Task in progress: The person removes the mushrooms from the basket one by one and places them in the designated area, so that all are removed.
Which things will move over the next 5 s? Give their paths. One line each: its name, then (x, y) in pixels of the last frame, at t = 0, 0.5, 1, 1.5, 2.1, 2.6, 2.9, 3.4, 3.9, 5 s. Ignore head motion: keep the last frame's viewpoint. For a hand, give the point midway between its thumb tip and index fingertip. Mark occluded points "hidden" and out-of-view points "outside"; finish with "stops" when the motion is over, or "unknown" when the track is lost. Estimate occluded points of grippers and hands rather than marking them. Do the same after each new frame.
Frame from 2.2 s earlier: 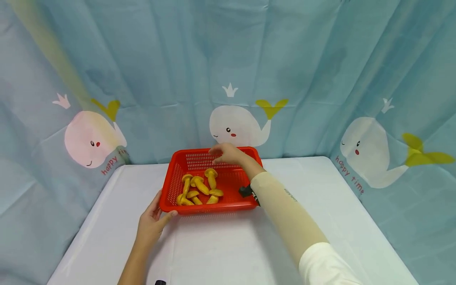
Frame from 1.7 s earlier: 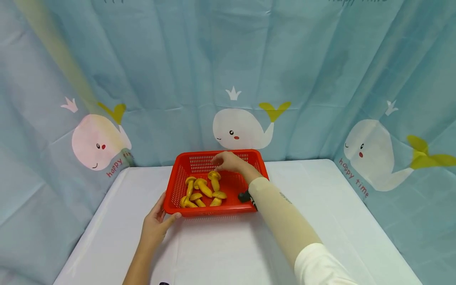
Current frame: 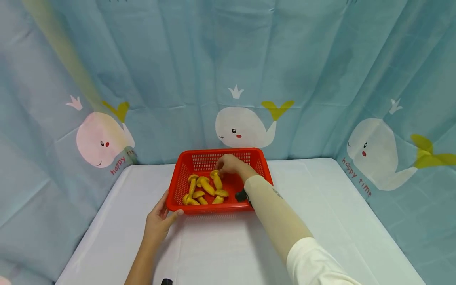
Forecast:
yellow mushroom: (217, 179) (213, 174) (216, 165) (228, 162) (252, 161) (272, 163) (277, 166) (281, 170) (280, 175) (281, 179)
right hand: (212, 173) (207, 167) (210, 158) (223, 153) (249, 152) (270, 155) (276, 158) (278, 162) (278, 168) (280, 167)

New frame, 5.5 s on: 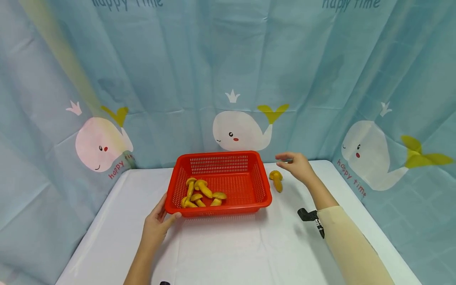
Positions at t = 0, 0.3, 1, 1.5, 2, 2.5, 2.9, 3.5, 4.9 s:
yellow mushroom: (218, 199) (218, 199) (218, 199) (218, 199) (218, 199) (218, 199) (217, 199) (218, 198) (229, 182)
right hand: (272, 161) (262, 162) (228, 171) (217, 176) (214, 185) (213, 192) (214, 196) (214, 195) (227, 175)

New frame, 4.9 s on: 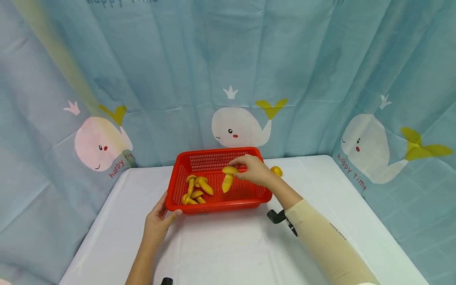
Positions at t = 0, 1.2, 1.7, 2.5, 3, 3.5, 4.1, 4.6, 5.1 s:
yellow mushroom: (229, 178) (260, 169) (273, 168) (286, 167) (291, 167) (293, 171) (293, 174) stops
right hand: (227, 171) (260, 163) (272, 161) (285, 161) (290, 161) (292, 164) (292, 168) stops

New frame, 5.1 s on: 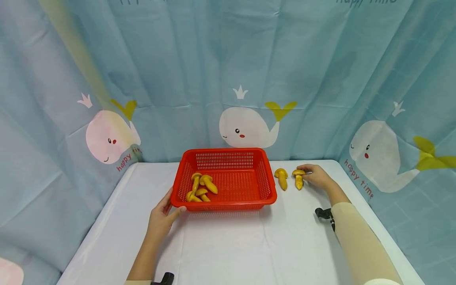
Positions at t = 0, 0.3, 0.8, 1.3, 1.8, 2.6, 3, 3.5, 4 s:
right hand: (297, 173) (299, 173) (303, 169) (296, 166) (281, 165) (251, 164) (235, 165) (218, 168) (204, 172)

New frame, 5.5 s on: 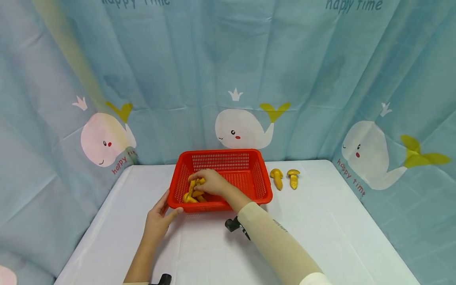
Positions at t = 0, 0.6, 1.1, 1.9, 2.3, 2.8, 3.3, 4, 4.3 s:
yellow mushroom: (199, 196) (199, 196) (199, 196) (199, 196) (198, 195) (197, 192) (197, 189) (206, 184) (212, 180)
right hand: (186, 186) (189, 191) (191, 195) (191, 196) (190, 194) (188, 188) (188, 183) (197, 178) (205, 173)

